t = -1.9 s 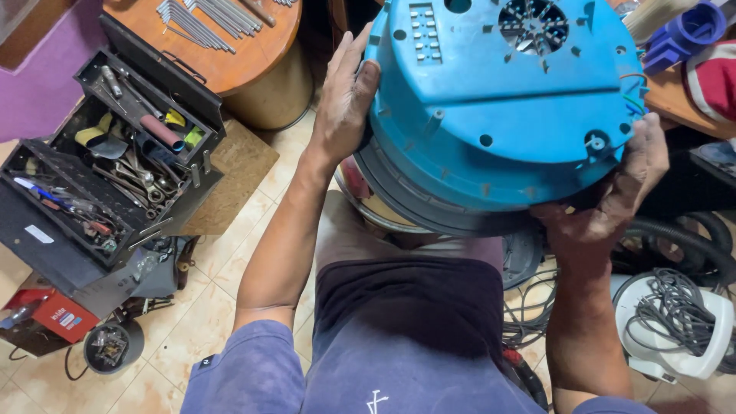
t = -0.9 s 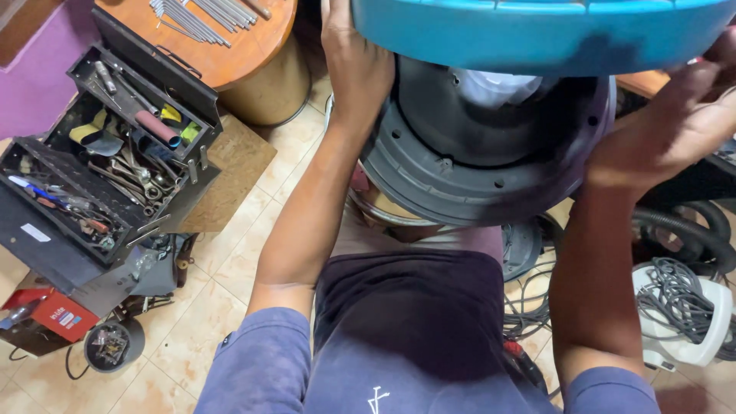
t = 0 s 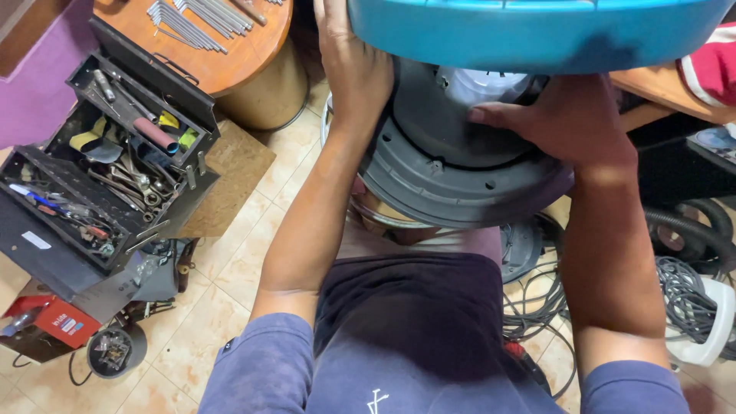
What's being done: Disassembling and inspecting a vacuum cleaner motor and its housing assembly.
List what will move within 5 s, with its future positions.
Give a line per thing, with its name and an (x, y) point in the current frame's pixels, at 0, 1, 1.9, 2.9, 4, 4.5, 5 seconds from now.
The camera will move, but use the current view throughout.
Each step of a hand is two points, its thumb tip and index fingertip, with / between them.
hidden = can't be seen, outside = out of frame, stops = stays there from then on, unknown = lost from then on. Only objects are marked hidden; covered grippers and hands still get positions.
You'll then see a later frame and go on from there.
round blue plastic motor cover: (535, 30) (525, 33) (536, 32) (513, 79) (501, 78) (499, 78) (548, 111)
bunch of green, brown and blue wires: (654, 73) (654, 73) (654, 73) (654, 73) (634, 79) (667, 85) (667, 83)
left hand: (371, 19)/outside (391, 18)/outside (398, 21)/outside (368, 112)/(370, 30) (370, 69)/(363, 49) (369, 69)/(364, 53) (547, 222)/(557, 75)
right hand: (484, 114)/(525, 33) (455, 104)/(462, 27) (502, 103)/(502, 46) (624, 160)/(610, 165) (669, 84)/(663, 78) (633, 110)/(644, 59) (643, 84)/(646, 71)

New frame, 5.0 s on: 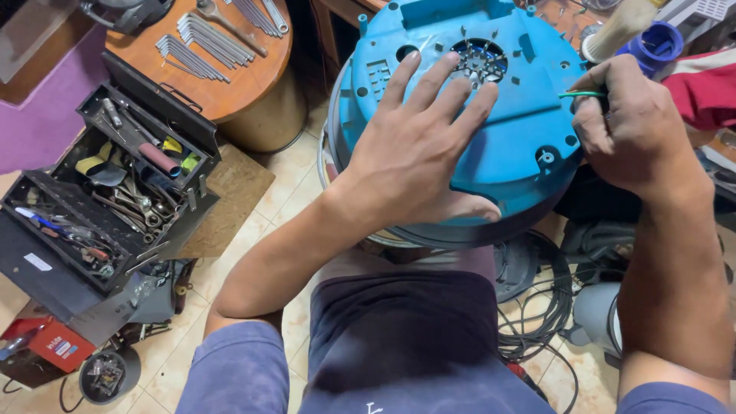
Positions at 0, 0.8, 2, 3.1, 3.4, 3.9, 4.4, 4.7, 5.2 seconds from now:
round blue plastic motor cover: (489, 121) (505, 108) (461, 107) (472, 93) (480, 99) (493, 104) (486, 105) (488, 108) (495, 110)
dark grey round motor housing base: (454, 235) (454, 235) (454, 235) (418, 212) (422, 216) (429, 226) stops
bunch of green, brown and blue wires: (582, 95) (595, 116) hidden (588, 56) stops
left hand: (496, 222)/(493, 89) (479, 214)/(502, 85) (344, 62)/(347, 45) (363, 170)/(356, 147) (361, 78)/(365, 41) (374, 62)/(392, 31) (380, 54)/(395, 25) (382, 60)/(397, 23) (383, 59)/(401, 21)
right hand: (581, 98)/(583, 87) (591, 143)/(602, 93) (509, 163)/(543, 89) (529, 190)/(520, 105) unknown

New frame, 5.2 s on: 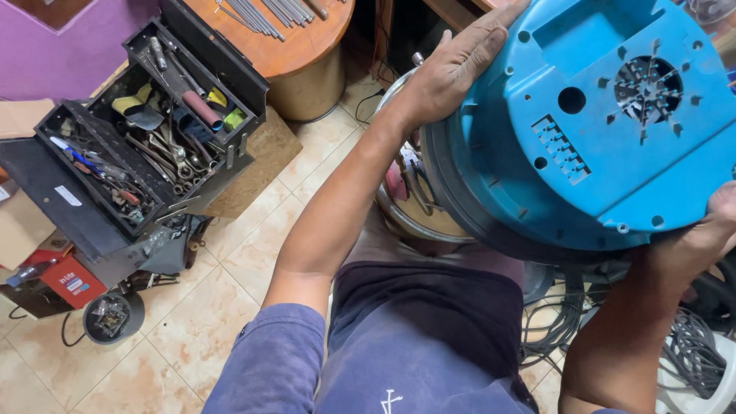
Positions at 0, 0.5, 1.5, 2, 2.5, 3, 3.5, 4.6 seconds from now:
left hand: (495, 43)/(518, 1) (497, 47)/(520, 5) (499, 50)/(515, 10) (492, 40)/(510, 9) (488, 39)/(505, 11) (491, 46)/(505, 14) (493, 40)/(505, 15) (492, 42)/(503, 21)
right hand: (720, 193)/(682, 171) (724, 191)/(688, 166) (733, 179)/(711, 123) (735, 179)/(715, 145) outside outside outside outside

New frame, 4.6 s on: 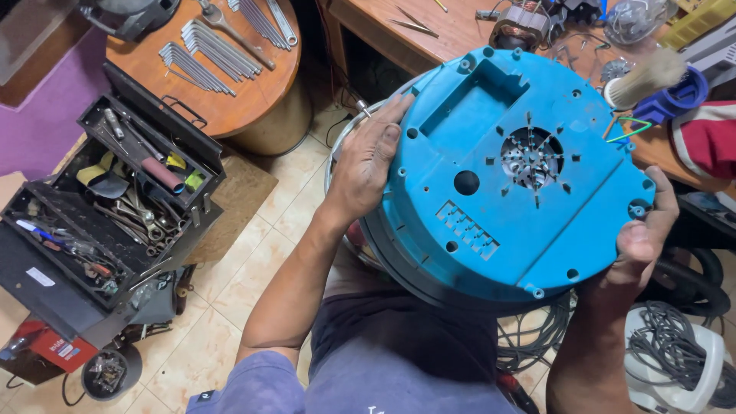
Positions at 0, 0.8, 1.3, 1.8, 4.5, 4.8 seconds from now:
round blue plastic motor cover: (517, 175) (523, 186) (524, 187) (525, 186) (549, 175) (508, 174)
left hand: (394, 128)/(408, 98) (388, 158)/(403, 122) (391, 161)/(403, 123) (400, 184)/(405, 137) (384, 112)/(397, 86) (381, 188)/(368, 108)
right hand: (639, 225)/(648, 174) (626, 270)/(651, 213) (643, 252)/(655, 192) (658, 251)/(655, 191) outside/(703, 102) (679, 192)/(650, 126)

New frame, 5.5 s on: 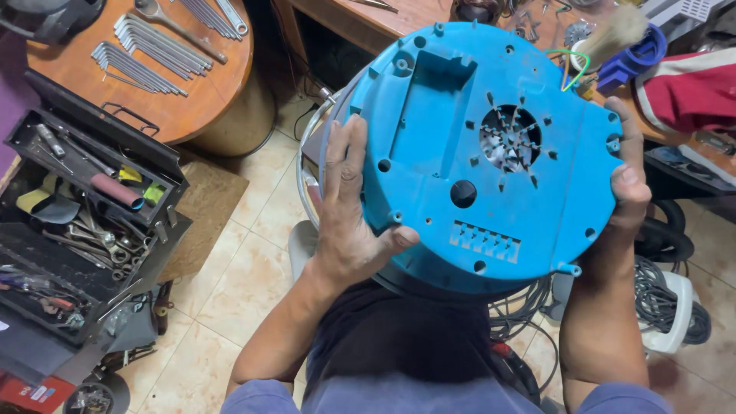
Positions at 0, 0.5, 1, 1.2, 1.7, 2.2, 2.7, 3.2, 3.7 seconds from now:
round blue plastic motor cover: (485, 159) (494, 159) (500, 160) (504, 156) (502, 162) (509, 163) (501, 170) (501, 169) (489, 164)
left hand: (419, 244)/(355, 132) (416, 256)/(361, 137) (392, 231)/(352, 139) (385, 230)/(352, 139) (394, 225)/(356, 135) (392, 220)/(360, 130) (390, 221)/(360, 131) (399, 214)/(365, 129) (391, 219)/(355, 136)
right hand: (627, 171)/(606, 109) (634, 189)/(621, 127) (624, 215)/(626, 139) (627, 217)/(627, 138) (622, 209)/(635, 136) (644, 214)/(641, 135) (619, 210)/(631, 145) (621, 207)/(628, 148) (608, 198)/(614, 145)

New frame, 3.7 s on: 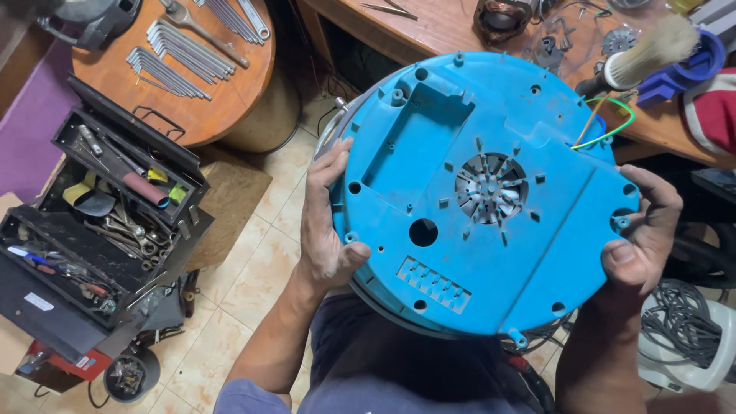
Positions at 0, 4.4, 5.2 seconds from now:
round blue plastic motor cover: (483, 195) (492, 240) (491, 227)
left hand: (369, 251)/(346, 158) (291, 183)/(346, 162) (367, 226)/(341, 158)

